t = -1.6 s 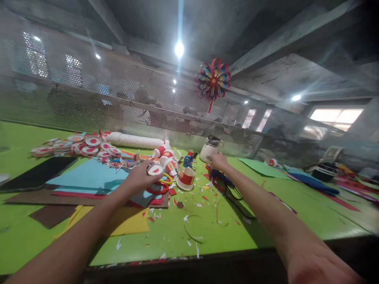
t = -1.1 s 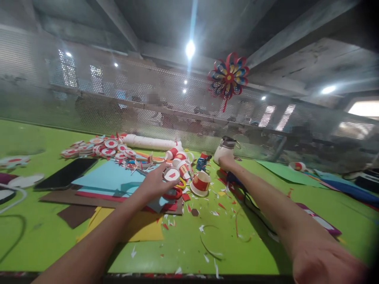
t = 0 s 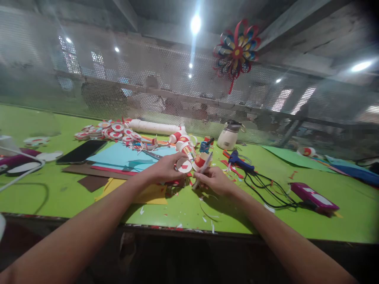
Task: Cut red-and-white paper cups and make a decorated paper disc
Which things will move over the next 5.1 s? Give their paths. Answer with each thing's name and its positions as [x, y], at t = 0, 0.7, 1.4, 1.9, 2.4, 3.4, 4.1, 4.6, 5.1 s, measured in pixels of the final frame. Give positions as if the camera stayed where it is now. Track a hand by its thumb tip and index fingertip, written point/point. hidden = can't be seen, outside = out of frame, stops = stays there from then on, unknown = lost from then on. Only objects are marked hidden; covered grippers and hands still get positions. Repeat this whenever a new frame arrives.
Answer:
white paper cup-base disc with red patch: [184, 166] [189, 179] [189, 184] [188, 186] stops
white pen: [203, 170] [212, 163] [231, 159] [214, 168] [212, 170] [216, 175] [214, 178] stops
left hand: [187, 174]/[189, 161] [192, 193]/[193, 175] [191, 198]/[196, 179] [193, 200]/[190, 181] unknown
right hand: [193, 175]/[197, 182] [206, 163]/[207, 148] [232, 154]/[221, 158] [203, 170]/[209, 172] [203, 168]/[204, 173] [196, 181]/[202, 184] stops

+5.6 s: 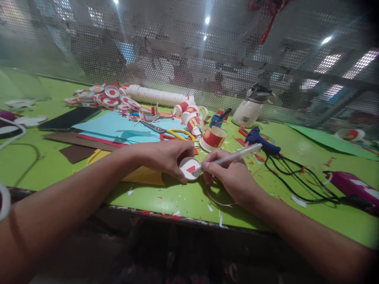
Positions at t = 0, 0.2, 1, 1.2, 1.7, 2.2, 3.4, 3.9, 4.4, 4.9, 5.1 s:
white pen: [228, 159] [228, 158] [228, 158] [229, 158] [228, 158] [228, 158] [226, 159] [226, 160] [226, 159] [225, 161] [236, 152]
right hand: [201, 165]/[207, 169] [201, 164]/[206, 169] [201, 165]/[207, 169] [202, 164]/[207, 169] [201, 164]/[207, 170] [201, 163]/[207, 169] [200, 167]/[207, 171] [200, 168]/[205, 171] [200, 167]/[206, 171] [200, 169]/[205, 172] [208, 153]/[210, 159]

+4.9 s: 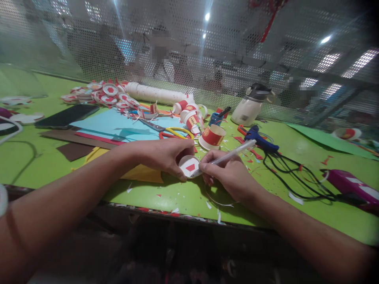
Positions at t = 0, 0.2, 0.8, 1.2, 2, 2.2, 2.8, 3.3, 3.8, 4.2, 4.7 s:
white paper cup-base disc with red patch: [189, 166] [190, 166] [196, 166] [198, 160] [198, 156] [197, 153] [193, 153] [186, 162] [185, 166] stops
white pen: [223, 159] [234, 150] [232, 155] [235, 152] [239, 152] [239, 152] [236, 154] [238, 147] [222, 153] stops
left hand: [185, 180]/[190, 161] [184, 180]/[191, 160] [190, 178]/[204, 160] [197, 174]/[205, 155] [192, 167]/[206, 149] [193, 163]/[205, 146] [190, 165]/[201, 148] [184, 174]/[196, 159] [181, 178]/[195, 162] stops
right hand: [199, 167]/[204, 170] [207, 151]/[209, 157] [203, 149]/[201, 151] [206, 150]/[207, 147] [206, 150]/[209, 149] [206, 150]/[210, 148] [205, 149]/[208, 152] [210, 145]/[207, 151] [199, 154]/[197, 166] [198, 156]/[200, 164] [198, 158]/[199, 164]

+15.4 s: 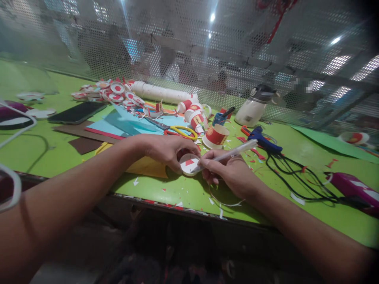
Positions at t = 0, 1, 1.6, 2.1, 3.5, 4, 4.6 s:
white paper cup-base disc with red patch: [189, 164] [190, 165] [190, 165] [190, 165] [191, 164] [192, 164] [199, 152]
white pen: [225, 156] [225, 155] [225, 156] [225, 156] [224, 156] [239, 153] [239, 152]
left hand: [183, 174]/[199, 163] [182, 173]/[199, 164] [182, 173]/[199, 164] [181, 173]/[199, 164] [183, 174]/[201, 163] [184, 173]/[203, 161] [194, 169]/[213, 148]
right hand: [200, 160]/[203, 168] [200, 160]/[202, 166] [200, 163]/[203, 168] [200, 161]/[203, 167] [199, 162]/[204, 169] [213, 143]/[211, 144] [209, 150]/[210, 146]

